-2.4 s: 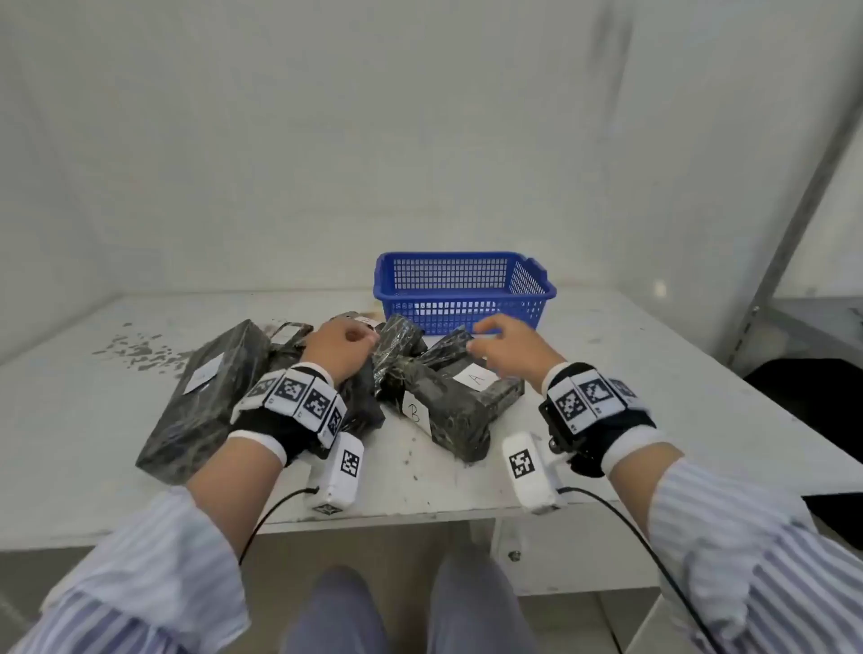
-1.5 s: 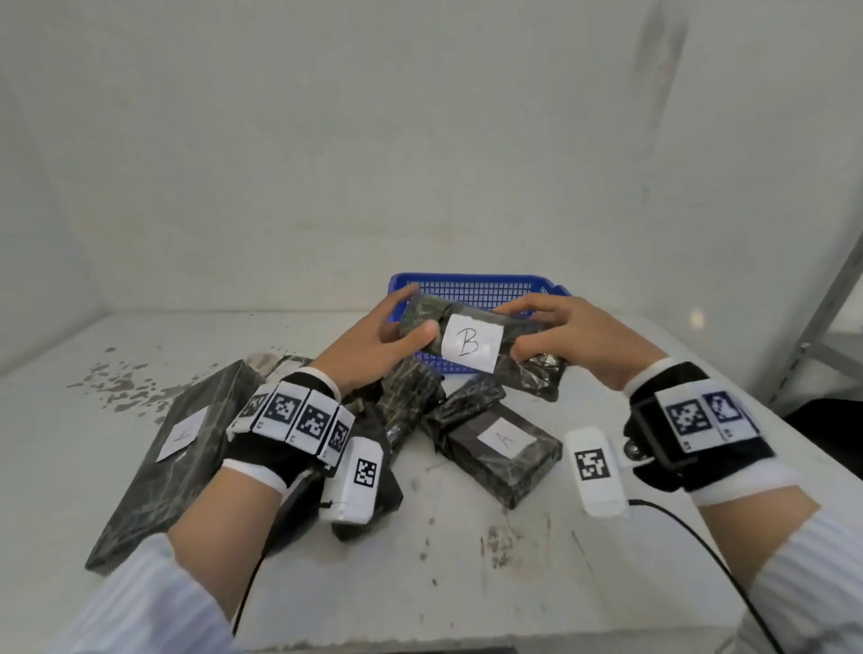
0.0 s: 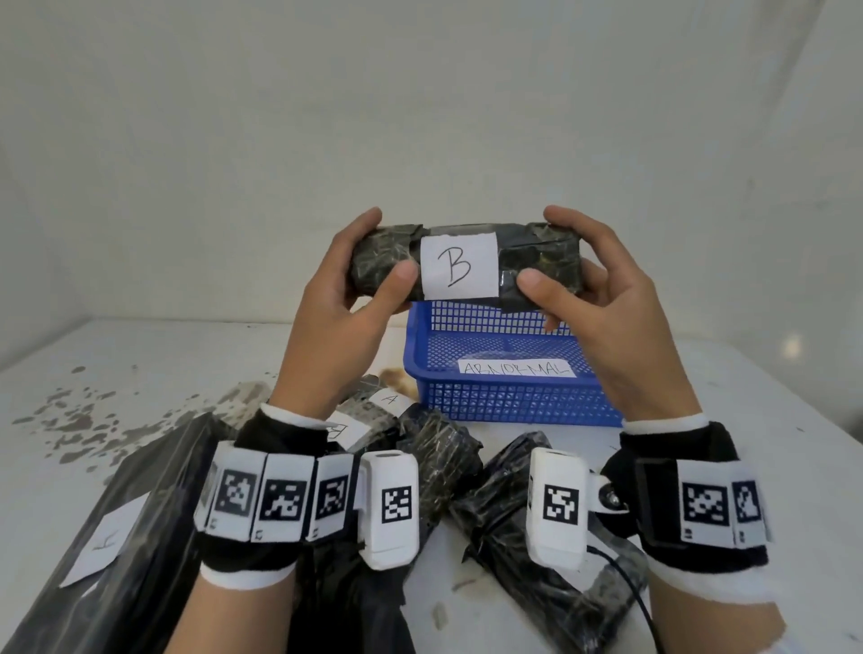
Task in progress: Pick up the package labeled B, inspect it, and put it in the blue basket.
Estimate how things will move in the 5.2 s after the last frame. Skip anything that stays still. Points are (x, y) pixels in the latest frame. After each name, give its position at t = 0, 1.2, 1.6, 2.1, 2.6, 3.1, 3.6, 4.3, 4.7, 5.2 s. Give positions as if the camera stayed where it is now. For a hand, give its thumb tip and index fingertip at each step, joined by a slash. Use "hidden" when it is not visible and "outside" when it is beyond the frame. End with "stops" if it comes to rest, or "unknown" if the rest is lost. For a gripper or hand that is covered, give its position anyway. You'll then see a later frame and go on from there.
black wrapped oblong package labeled B: (465, 264) (516, 251) (511, 250) (524, 246) (533, 230) (532, 225) (529, 229) (544, 232) (545, 227) (536, 229)
left hand: (409, 261)/(382, 211) (478, 240)/(412, 211) (432, 213)/(407, 207) (478, 216)/(410, 197) (493, 214)/(412, 177) (446, 185)/(412, 175) (436, 180)/(416, 175) (512, 207)/(433, 179) (485, 204)/(432, 190) (437, 204)/(417, 186)
right hand: (528, 277)/(548, 216) (550, 254)/(610, 197) (600, 215)/(619, 192) (605, 203)/(629, 185) (575, 230)/(658, 155) (586, 206)/(621, 161) (642, 174)/(621, 190) (570, 218)/(618, 200) (598, 218)/(668, 122) (640, 205)/(634, 159)

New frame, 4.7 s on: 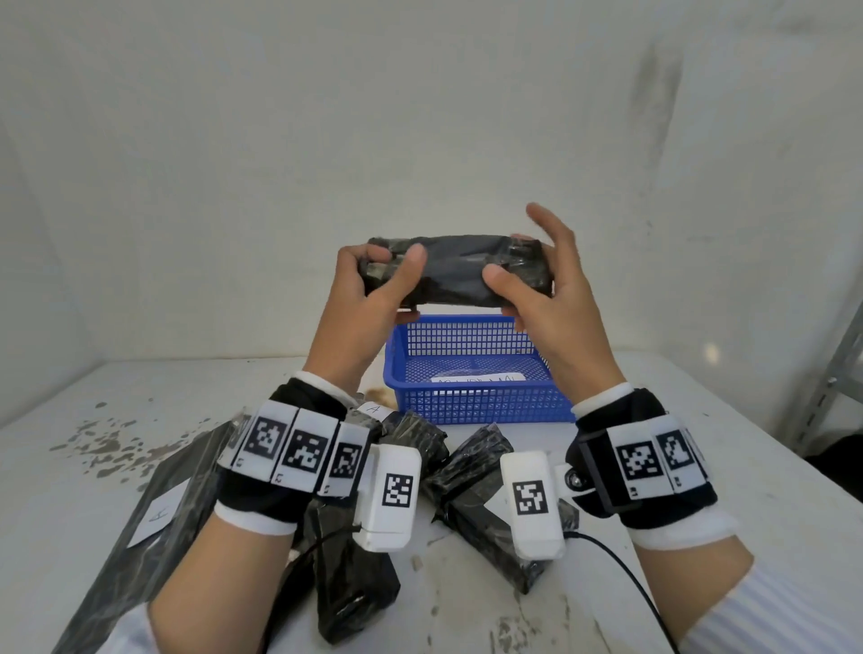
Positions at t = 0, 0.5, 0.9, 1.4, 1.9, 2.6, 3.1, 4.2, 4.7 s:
left hand: (420, 258)/(389, 250) (394, 258)/(381, 246) (428, 271)/(400, 253) (447, 278)/(394, 252) (445, 265)/(390, 257) (411, 251)/(383, 243) (393, 244)/(383, 241) (422, 267)/(391, 249) (435, 265)/(387, 232)
right hand: (489, 263)/(526, 206) (515, 254)/(511, 227) (506, 254)/(511, 240) (473, 286)/(506, 239) (478, 264)/(503, 253) (514, 253)/(512, 241) (522, 236)/(512, 246) (484, 265)/(527, 219) (481, 273)/(534, 220)

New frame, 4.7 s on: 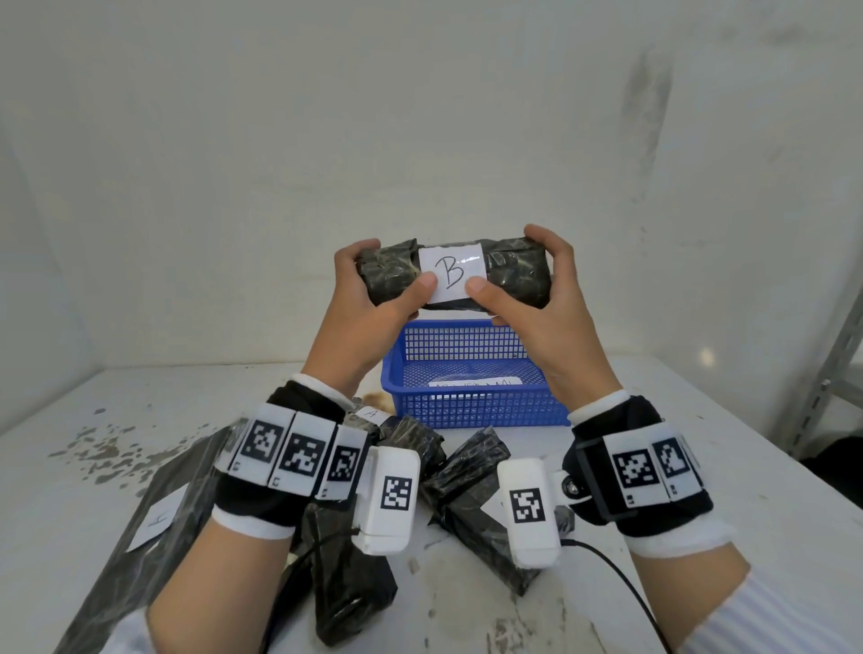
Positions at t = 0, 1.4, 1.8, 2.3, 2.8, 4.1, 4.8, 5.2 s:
black wrapped oblong package labeled B: (454, 274) (453, 281) (457, 288) (456, 291) (445, 292) (449, 285) (461, 288) (455, 299)
left hand: (429, 272)/(383, 240) (395, 258)/(384, 244) (405, 251)/(398, 259) (435, 253)/(387, 251) (436, 281)/(408, 238) (441, 286)/(415, 278) (441, 286)/(428, 250) (443, 279)/(424, 245)
right hand: (475, 279)/(526, 227) (519, 249)/(511, 234) (513, 244)/(513, 253) (471, 271)/(509, 264) (466, 283)/(466, 279) (463, 291)/(460, 275) (467, 288)/(495, 232) (467, 280)/(469, 258)

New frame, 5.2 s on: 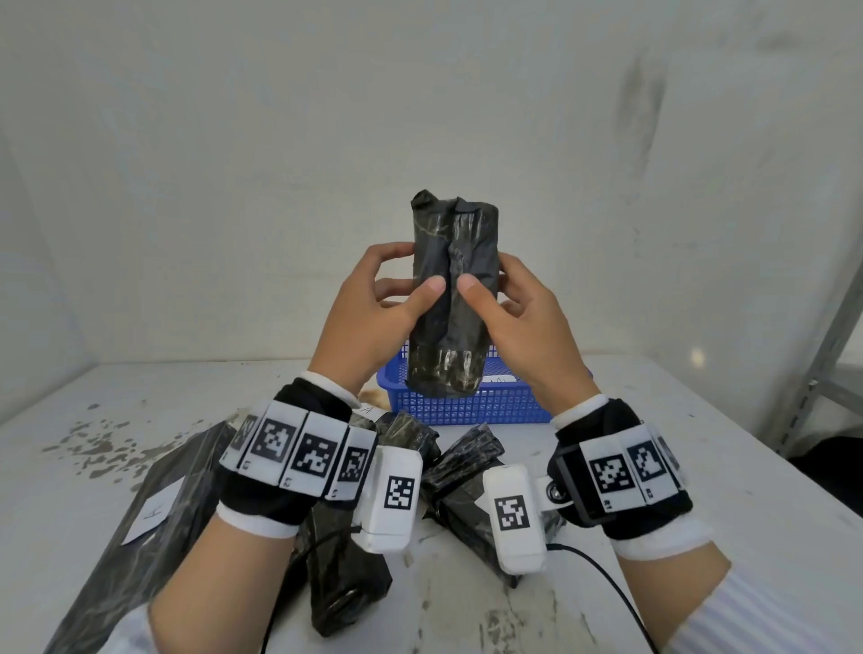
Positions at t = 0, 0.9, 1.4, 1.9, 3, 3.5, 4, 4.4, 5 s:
black wrapped oblong package labeled B: (452, 295) (453, 322) (450, 303) (447, 283) (445, 278) (449, 299) (453, 305) stops
left hand: (440, 275)/(421, 242) (446, 268)/(425, 240) (445, 268)/(429, 229) (442, 274)/(436, 251) (433, 283)/(419, 276) (438, 280)/(421, 269) (432, 266)/(428, 226) (437, 267)/(436, 236) (437, 266)/(449, 252)
right hand: (464, 276)/(465, 255) (469, 270)/(471, 250) (475, 284)/(464, 267) (474, 274)/(462, 264) (456, 287)/(469, 257) (458, 287)/(471, 275) (471, 265)/(470, 253) (474, 264)/(471, 264) (464, 274)/(467, 277)

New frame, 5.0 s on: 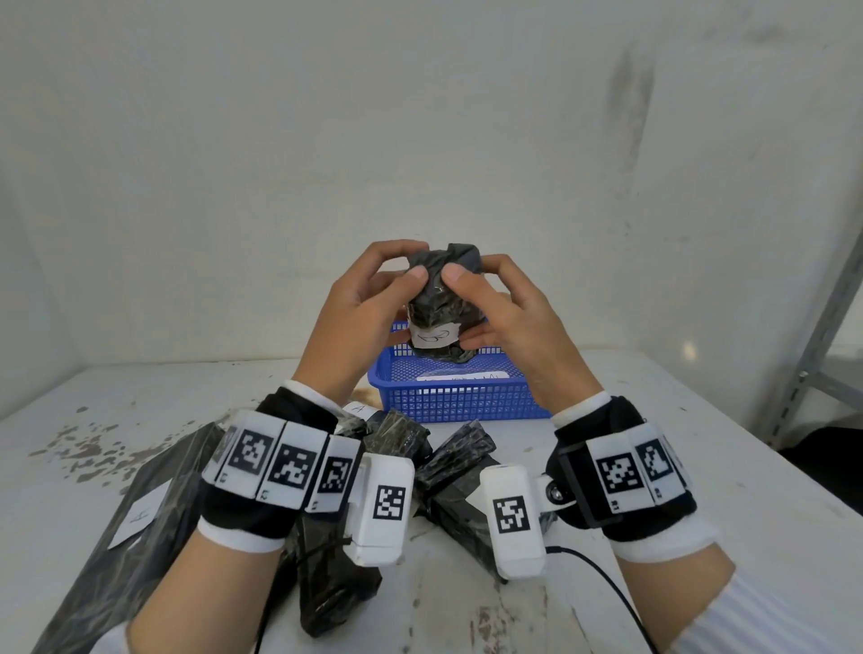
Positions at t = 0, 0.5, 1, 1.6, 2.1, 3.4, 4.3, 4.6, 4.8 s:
black wrapped oblong package labeled B: (444, 302) (423, 274) (427, 273) (436, 277) (442, 275) (482, 340) (483, 352) stops
left hand: (420, 262)/(433, 248) (389, 266)/(378, 253) (391, 274)/(366, 246) (414, 269)/(373, 249) (403, 261)/(371, 248) (395, 346)/(371, 336) (387, 347)/(378, 334) (388, 346)/(378, 334) (395, 344)/(371, 327)
right hand: (448, 271)/(452, 273) (474, 266)/(487, 240) (475, 276)/(491, 223) (470, 271)/(509, 220) (507, 266)/(520, 232) (504, 326)/(511, 331) (506, 350)/(514, 345) (511, 342)/(522, 343) (516, 328)/(523, 331)

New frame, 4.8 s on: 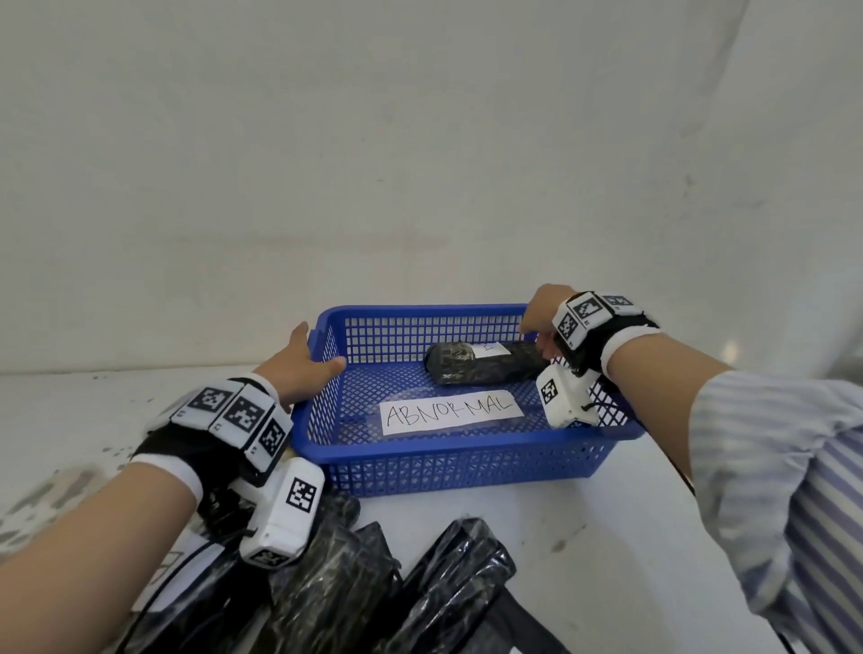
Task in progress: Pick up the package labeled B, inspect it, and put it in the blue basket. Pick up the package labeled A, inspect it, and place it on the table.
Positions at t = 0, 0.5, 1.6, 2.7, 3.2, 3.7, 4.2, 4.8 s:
black wrapped square package labeled A: (514, 634) (514, 634) (494, 612) (490, 264) (458, 236) (486, 249) (482, 297) (519, 349)
left hand: (345, 357)/(308, 326) (279, 277)/(291, 316) outside unknown
right hand: (524, 327)/(536, 333) (595, 235)/(591, 241) outside/(530, 604) unknown

